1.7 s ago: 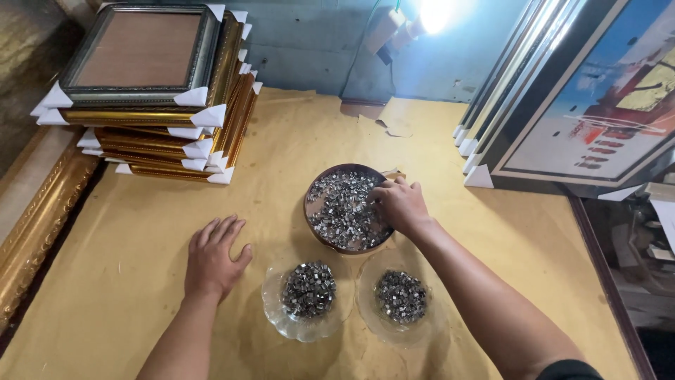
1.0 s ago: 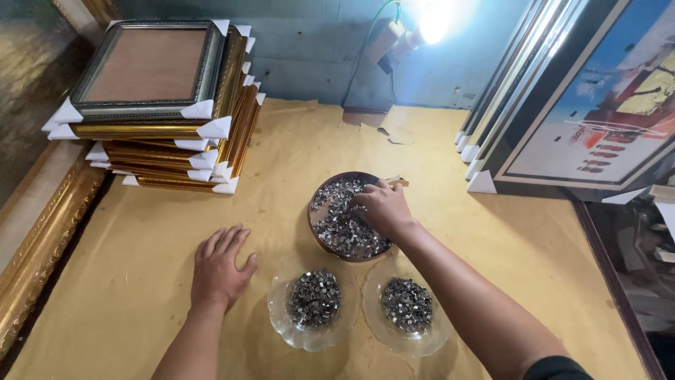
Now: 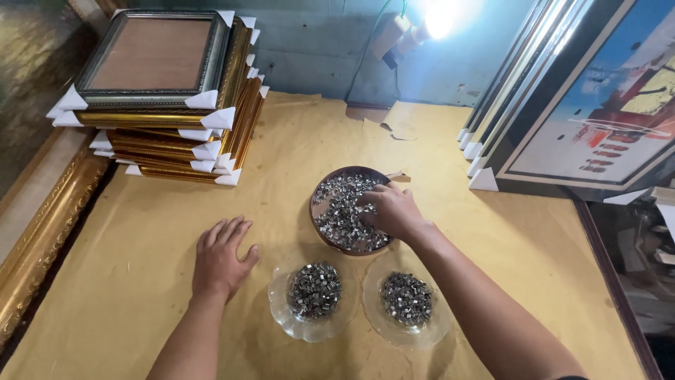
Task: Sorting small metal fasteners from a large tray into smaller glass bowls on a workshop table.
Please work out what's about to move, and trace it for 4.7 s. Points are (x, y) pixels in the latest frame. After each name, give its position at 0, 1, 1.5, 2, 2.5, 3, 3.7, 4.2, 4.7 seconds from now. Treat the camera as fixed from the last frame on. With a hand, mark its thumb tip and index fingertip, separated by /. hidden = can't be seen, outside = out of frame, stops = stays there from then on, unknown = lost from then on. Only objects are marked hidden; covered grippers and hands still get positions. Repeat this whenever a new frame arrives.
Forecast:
right hand: (362, 216)/(359, 207) (364, 230)/(361, 224) (359, 229)/(363, 229) (366, 218)/(364, 216) (355, 232)/(357, 231) (367, 222)/(369, 219) (366, 220)/(360, 211) (360, 232)/(363, 230) (356, 232)/(353, 230)

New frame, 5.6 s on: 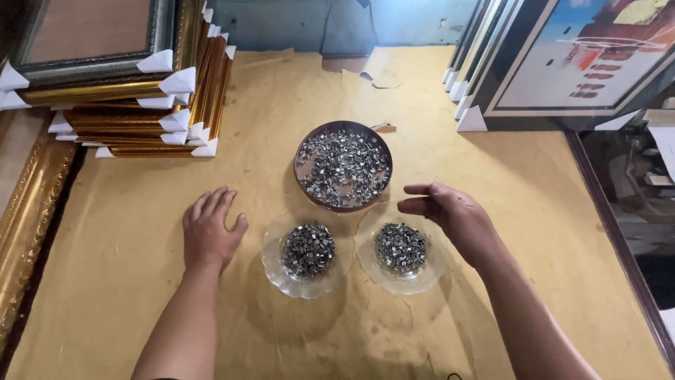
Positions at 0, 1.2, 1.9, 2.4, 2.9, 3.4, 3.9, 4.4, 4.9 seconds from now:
right hand: (438, 191)/(409, 188) (354, 191)/(355, 186) (353, 173)/(354, 169) (349, 181)/(347, 173) (337, 180)/(336, 179) (342, 185)/(341, 183) (346, 175)/(351, 175) (337, 169)/(345, 176) (335, 185)/(336, 182)

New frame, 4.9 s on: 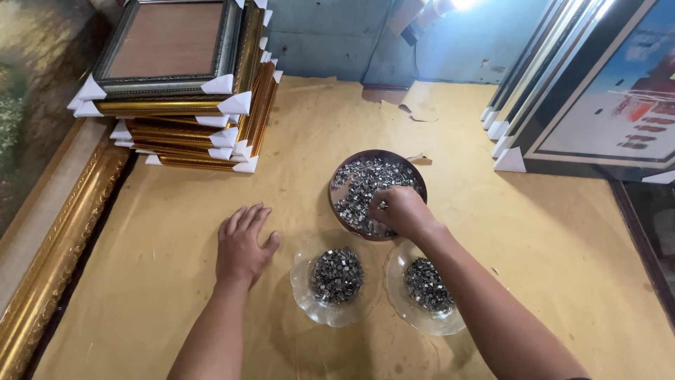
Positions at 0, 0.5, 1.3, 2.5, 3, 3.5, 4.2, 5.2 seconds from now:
small bunch of metal fasteners: (382, 205) (383, 206) (384, 207) (396, 200) (395, 204) (394, 208) (380, 209) (382, 222)
right hand: (367, 213)/(368, 211) (394, 187)/(393, 194) (375, 212)/(377, 213) (382, 207)/(388, 208) (384, 199)/(384, 203) (384, 217)/(387, 217) (374, 218)/(371, 214) (376, 219)/(368, 211)

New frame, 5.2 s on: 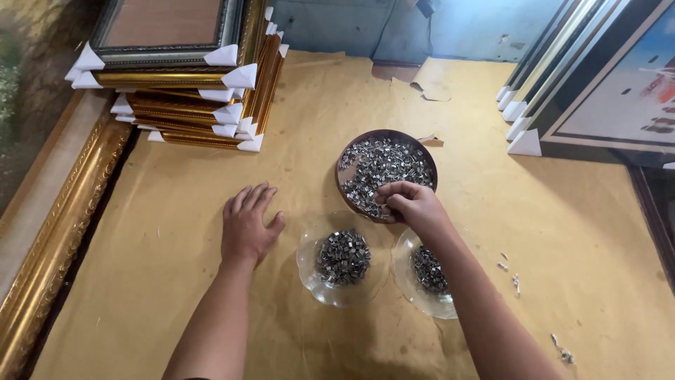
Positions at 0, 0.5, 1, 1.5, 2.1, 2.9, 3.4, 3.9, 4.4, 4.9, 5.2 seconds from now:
small bunch of metal fasteners: (392, 205) (419, 215) (440, 234) hidden hidden hidden hidden hidden hidden hidden hidden
right hand: (386, 202)/(378, 193) (421, 223)/(408, 190) (448, 248)/(441, 211) (381, 239)/(370, 215) (392, 198)/(390, 195) (392, 201)/(392, 197) (386, 208)/(384, 204) (394, 180)/(387, 178) (389, 198)/(386, 197) (395, 198)/(398, 195) (397, 196)/(396, 193)

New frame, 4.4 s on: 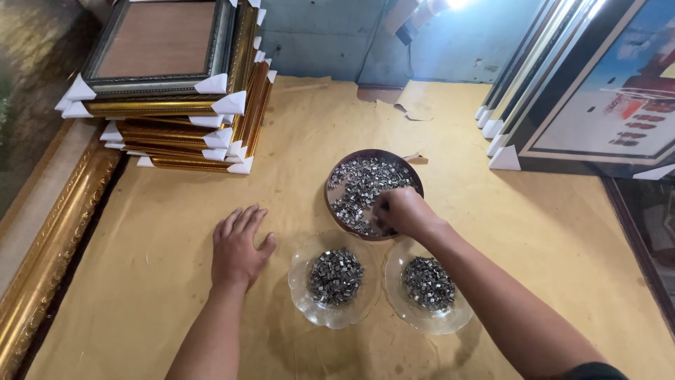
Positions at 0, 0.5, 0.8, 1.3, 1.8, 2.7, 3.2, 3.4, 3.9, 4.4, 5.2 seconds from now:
small bunch of metal fasteners: (385, 206) (393, 205) (392, 206) (393, 204) (396, 201) (401, 193) (388, 205) (387, 207) (382, 210) (401, 221) (447, 248)
right hand: (376, 215)/(374, 214) (383, 215)/(385, 212) (384, 213)/(383, 210) (373, 217)/(378, 212) (378, 212)/(382, 210) (391, 204)/(389, 199) (381, 213)/(383, 209) (381, 207)/(383, 205) (372, 220)/(373, 217) (370, 219)/(371, 216) (443, 234)/(416, 229)

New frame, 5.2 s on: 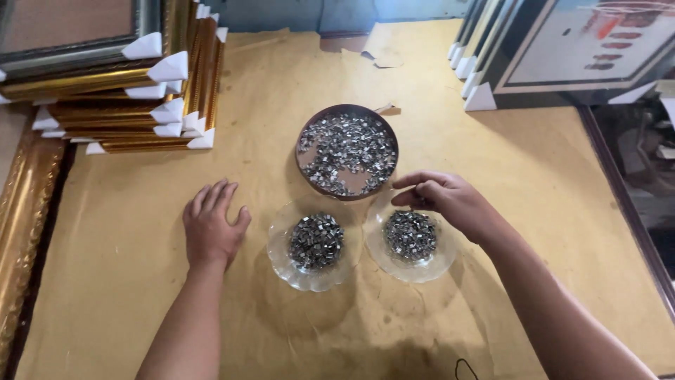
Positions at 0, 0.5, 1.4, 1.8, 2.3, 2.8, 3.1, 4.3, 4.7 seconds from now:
right hand: (418, 187)/(391, 185) (420, 168)/(411, 149) (368, 151)/(355, 146) (349, 143)/(351, 150) (354, 146)/(355, 144) (349, 142)/(352, 149) (355, 125)/(352, 127) (356, 145)/(361, 146) (358, 162)/(361, 159)

